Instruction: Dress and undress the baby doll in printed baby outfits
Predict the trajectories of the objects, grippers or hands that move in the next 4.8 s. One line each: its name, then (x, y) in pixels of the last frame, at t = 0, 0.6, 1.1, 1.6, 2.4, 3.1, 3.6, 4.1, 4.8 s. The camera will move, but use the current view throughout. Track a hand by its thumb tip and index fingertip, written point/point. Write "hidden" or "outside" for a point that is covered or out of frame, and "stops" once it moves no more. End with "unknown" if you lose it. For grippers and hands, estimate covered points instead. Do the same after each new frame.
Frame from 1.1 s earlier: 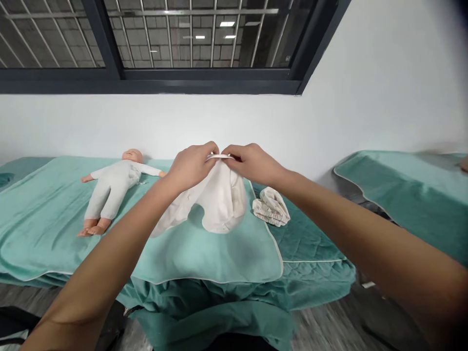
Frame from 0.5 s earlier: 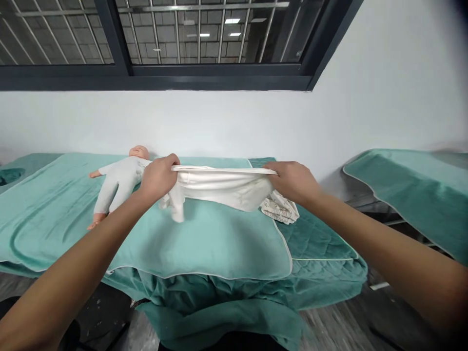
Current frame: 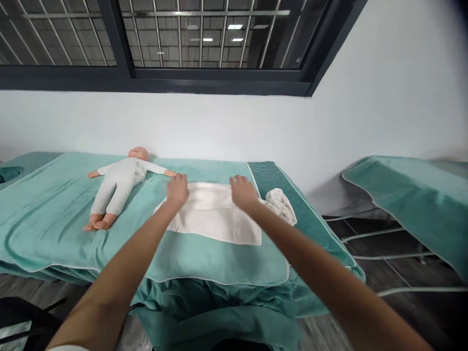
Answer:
white printed baby shirt: (214, 211) (209, 209) (207, 199) (207, 199) (207, 199) (207, 199) (207, 199) (207, 201) (210, 203)
left hand: (185, 188)/(188, 180) (198, 192)/(195, 182) (199, 183)/(195, 175) (199, 184)/(195, 179) (198, 196)/(193, 189) (194, 207)/(189, 197) (187, 212)/(188, 204) (164, 197)/(162, 195) (149, 189)/(152, 185)
right hand: (237, 189)/(230, 183) (213, 195)/(219, 184) (216, 186)/(219, 177) (215, 187)/(219, 181) (217, 194)/(221, 187) (219, 204)/(221, 195) (223, 218)/(223, 207) (223, 223)/(219, 212) (187, 199)/(184, 190)

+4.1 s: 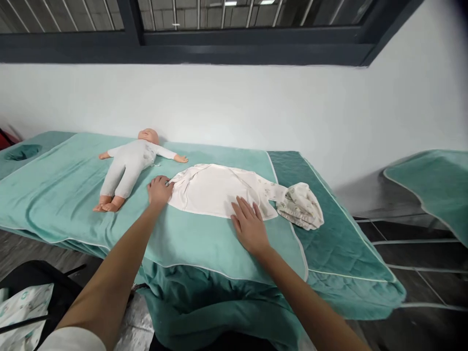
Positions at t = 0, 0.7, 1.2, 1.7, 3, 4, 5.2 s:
baby doll: (132, 159) (132, 159) (137, 162) (147, 160) (221, 182) (237, 188) (237, 187)
white printed baby shirt: (217, 190) (220, 193) (210, 198) (210, 198) (210, 198) (205, 197) (206, 193)
left hand: (172, 183)/(170, 182) (156, 175)/(160, 170) (119, 165)/(116, 163) (135, 156)/(142, 162) unknown
right hand: (234, 216)/(230, 204) (195, 187)/(193, 178) (152, 142)/(165, 141) (154, 138)/(164, 136) (206, 157)/(205, 151) (196, 171)/(201, 169) (254, 166)/(256, 168)

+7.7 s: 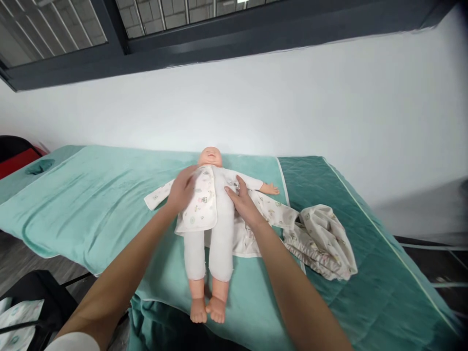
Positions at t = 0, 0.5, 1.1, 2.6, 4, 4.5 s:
baby doll: (212, 202) (207, 203) (206, 204) (197, 200) (202, 204) (201, 208)
white printed baby shirt: (200, 200) (195, 199) (209, 204) (246, 213) (224, 189) (214, 194)
left hand: (194, 180)/(199, 170) (159, 190)/(163, 181) (149, 201)/(156, 185) (247, 191)/(248, 189) (209, 159)/(213, 158) (206, 162)/(209, 160)
right hand: (225, 185)/(236, 175) (224, 189)/(236, 177) (255, 199)/(266, 211) (292, 182)/(294, 195) (226, 212)/(231, 195) (224, 225)/(221, 227)

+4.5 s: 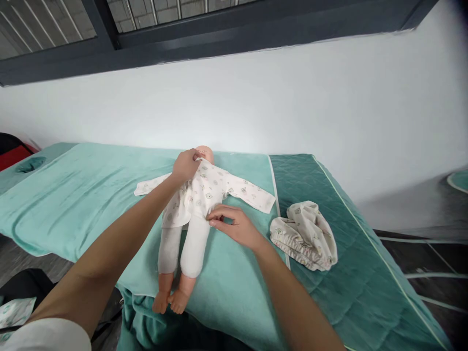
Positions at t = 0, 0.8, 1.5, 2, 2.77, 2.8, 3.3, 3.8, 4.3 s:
baby doll: (192, 203) (192, 203) (192, 203) (192, 203) (196, 202) (198, 201) (202, 193) stops
white printed baby shirt: (203, 191) (198, 194) (188, 195) (191, 195) (199, 194) (200, 193) (204, 184) stops
left hand: (197, 160)/(201, 158) (183, 178)/(191, 171) (164, 232)/(168, 220) (156, 230)/(159, 230) (180, 188)/(190, 188) (181, 187)/(191, 187) (187, 179)/(194, 177) (159, 172)/(166, 169) (153, 172)/(156, 170)
right hand: (211, 221)/(209, 222) (217, 207)/(224, 221) (199, 216)/(194, 206) (201, 227)/(199, 229) (221, 195)/(223, 188) (222, 194)/(224, 186) (229, 182)/(228, 184) (229, 194)/(237, 194) (232, 192)/(238, 195)

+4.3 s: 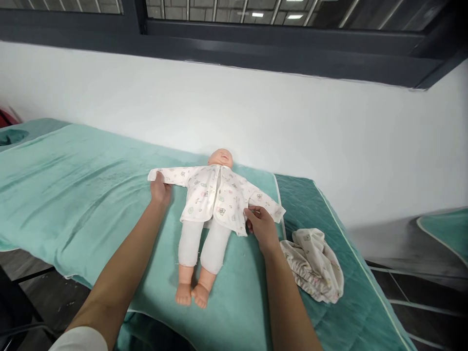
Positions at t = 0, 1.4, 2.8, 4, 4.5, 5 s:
white printed baby shirt: (216, 196) (215, 193) (243, 204) (241, 197) stops
left hand: (159, 171)/(163, 169) (215, 221)/(224, 206) (168, 185)/(162, 181) (191, 198)/(185, 186) (180, 200)/(176, 185) (168, 207)/(164, 192)
right hand: (244, 208)/(248, 210) (229, 231)/(230, 218) (271, 214)/(273, 210) (242, 210)/(245, 204) (250, 218)/(252, 211) (256, 223)/(256, 219)

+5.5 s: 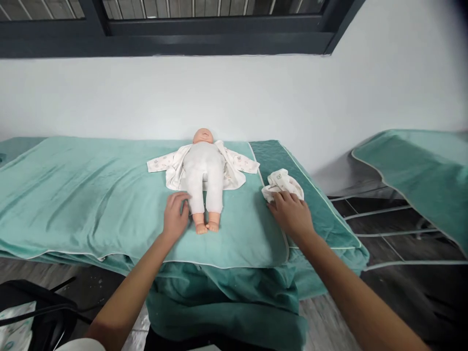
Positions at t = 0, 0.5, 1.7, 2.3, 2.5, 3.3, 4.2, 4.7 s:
white printed baby pants: (284, 186) (247, 212) (191, 247) (200, 230) (197, 226) (188, 226) (197, 213) (209, 220)
left hand: (185, 204)/(191, 199) (215, 224)/(218, 208) (172, 185)/(195, 167) (207, 194)/(203, 199) (193, 179)/(198, 176) (201, 187)/(205, 188) (194, 198)/(202, 188) (213, 206)/(216, 202)
right hand: (271, 203)/(272, 199) (239, 184)/(250, 187) (204, 233)/(215, 229) (211, 175)/(222, 189) (202, 205)/(205, 206) (196, 193)/(196, 197) unknown

